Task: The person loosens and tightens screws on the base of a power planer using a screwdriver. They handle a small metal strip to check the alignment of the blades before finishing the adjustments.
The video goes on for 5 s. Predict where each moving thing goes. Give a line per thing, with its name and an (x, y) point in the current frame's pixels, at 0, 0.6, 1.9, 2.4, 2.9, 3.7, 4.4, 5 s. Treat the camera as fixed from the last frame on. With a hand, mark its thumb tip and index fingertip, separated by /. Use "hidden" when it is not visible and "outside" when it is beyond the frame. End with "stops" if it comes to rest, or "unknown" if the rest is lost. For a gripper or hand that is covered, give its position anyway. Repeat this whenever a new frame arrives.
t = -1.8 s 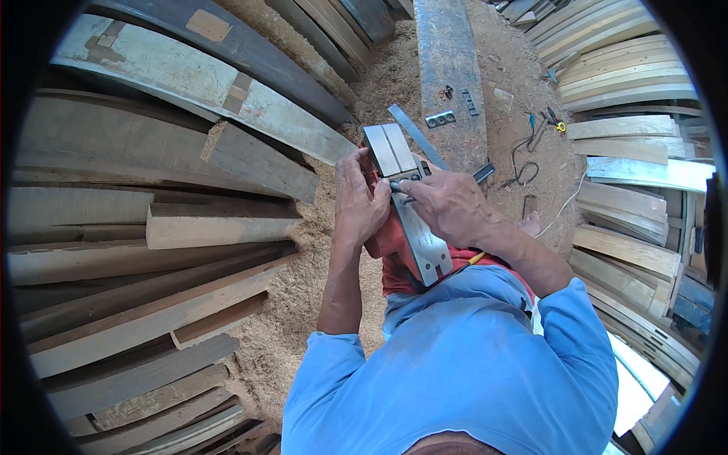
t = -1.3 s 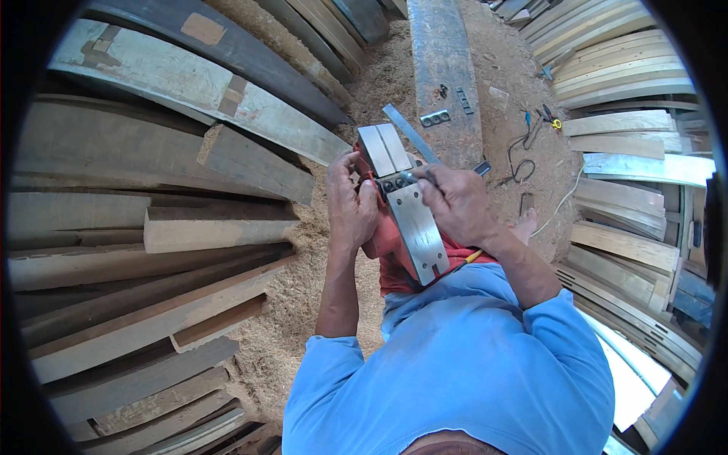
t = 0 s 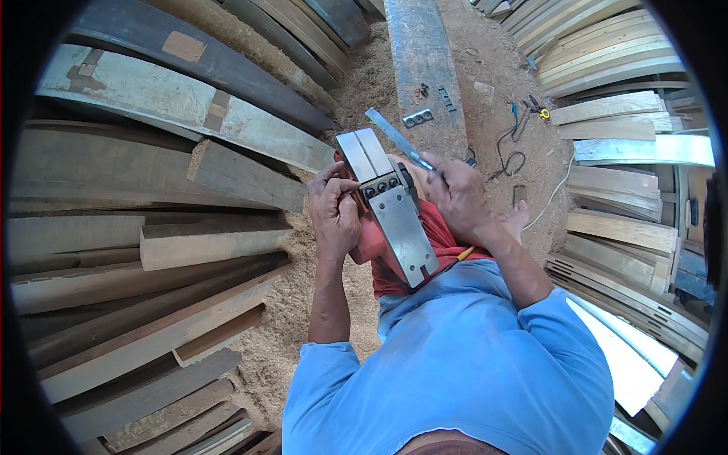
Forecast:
T-handle socket wrench: (424, 164) (450, 158) stops
metal try square with black handle: (399, 141) (399, 141) (391, 223) (389, 227) (390, 227) (415, 212) stops
right hand: (433, 174)/(424, 155) (464, 163)/(466, 144) (457, 258)/(450, 248) (455, 263)/(448, 252) (454, 263)/(447, 253) (472, 241)/(466, 234) stops

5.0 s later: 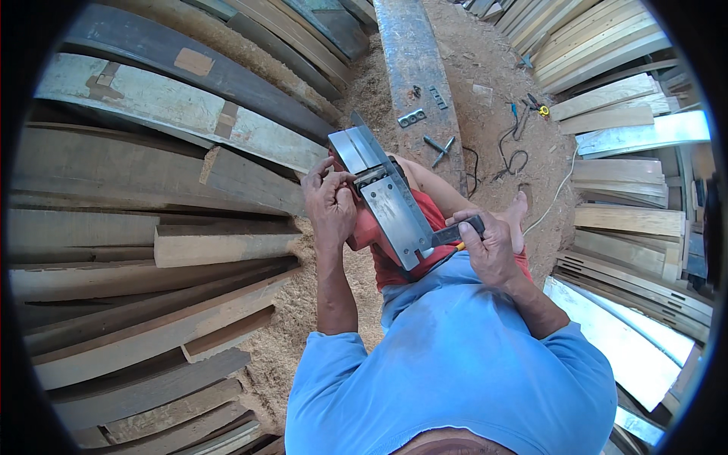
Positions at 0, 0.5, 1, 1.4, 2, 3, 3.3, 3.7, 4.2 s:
left hand: (339, 191)/(351, 178) (356, 178)/(335, 155) (351, 173)/(335, 154) (349, 191)/(360, 173) (352, 191)/(363, 173) (355, 189)/(365, 173) stops

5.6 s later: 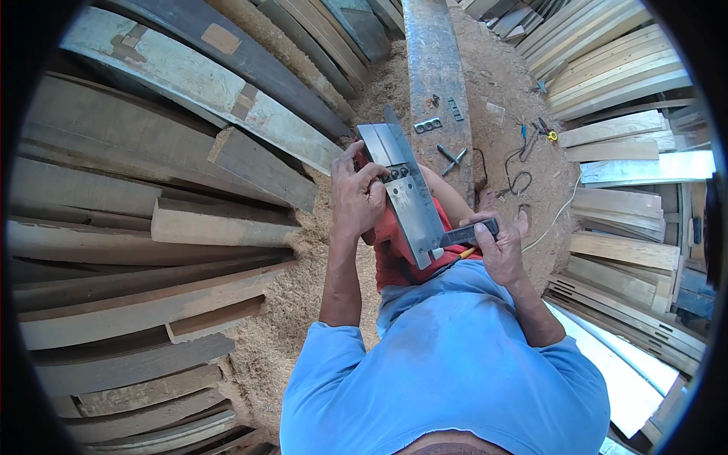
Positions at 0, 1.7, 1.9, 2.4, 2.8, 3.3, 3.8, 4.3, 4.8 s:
left hand: (373, 185)/(384, 171) (381, 177)/(363, 136) (385, 174)/(363, 136) (390, 173)/(369, 135) (387, 169)/(370, 135) (386, 164)/(366, 135) (386, 168)/(362, 136) (385, 167)/(363, 135) (392, 169)/(366, 134)

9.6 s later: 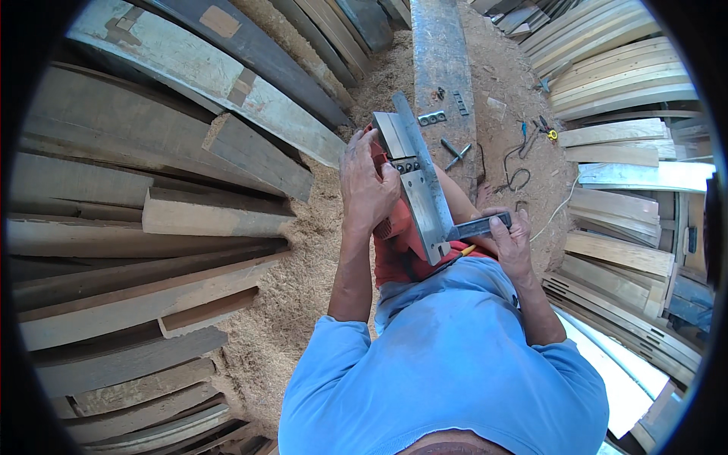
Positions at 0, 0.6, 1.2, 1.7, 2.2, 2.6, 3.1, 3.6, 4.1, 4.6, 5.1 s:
red power planer: (409, 190) (405, 190) (397, 189) (389, 193) (396, 192) (399, 191) (404, 191) stops
metal try square with black handle: (435, 184) (463, 195) (463, 195) (463, 195) (471, 168) (443, 177) (427, 186) stops
left hand: (385, 167)/(370, 132) (344, 149)/(344, 134) (367, 141)/(380, 136) (369, 144)/(385, 145) (346, 135)/(368, 132) (373, 153)/(354, 129) (380, 182)/(371, 148) (387, 181)/(377, 146) (392, 187)/(392, 165) (392, 184)/(395, 169) (386, 184)/(387, 166)
right hand: (496, 216)/(486, 212) (423, 252)/(443, 212) (410, 254)/(424, 222) (404, 261)/(419, 231) (507, 220)/(504, 193) (502, 215)/(496, 205) (483, 221)/(475, 214) stops

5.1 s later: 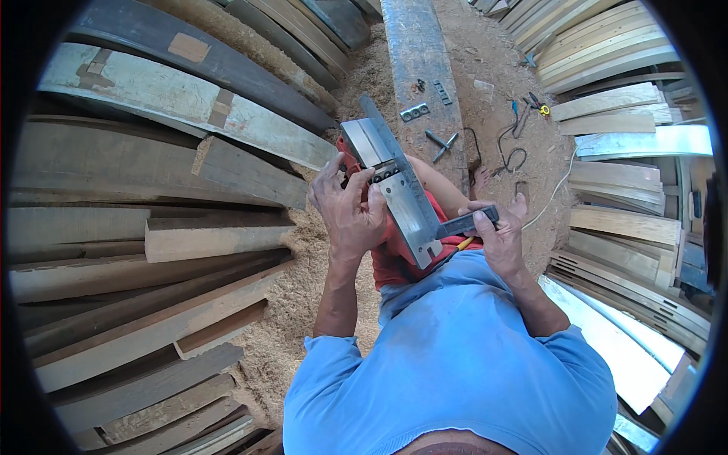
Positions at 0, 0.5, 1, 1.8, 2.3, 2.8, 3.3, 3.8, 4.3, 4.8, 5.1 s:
T-handle socket wrench: (444, 147) (444, 147) (444, 147) (444, 147) (444, 147) (444, 147) (440, 137) (420, 160) (401, 165) (408, 162) (417, 167)
metal try square with black handle: (412, 187) (413, 187) (418, 186) (415, 187) (415, 148) (400, 138) stops
left hand: (371, 190)/(370, 172) (370, 186)/(373, 174) (368, 184)/(367, 167) (368, 185)/(365, 164) (365, 179)/(336, 153) (357, 177)/(339, 156) (357, 176)/(338, 156) (366, 175)/(341, 151) (365, 175)/(340, 152) (362, 186)/(358, 157) (365, 194)/(373, 177)
right hand: (478, 213)/(468, 207) (478, 213)/(468, 206) (480, 210)/(471, 204) (479, 214)/(470, 207) (461, 161)/(459, 158) (453, 157)/(455, 140) (444, 148)/(445, 142) (424, 165)/(416, 163) (414, 174)/(401, 165) (417, 166)/(401, 149) (429, 182)/(421, 160)

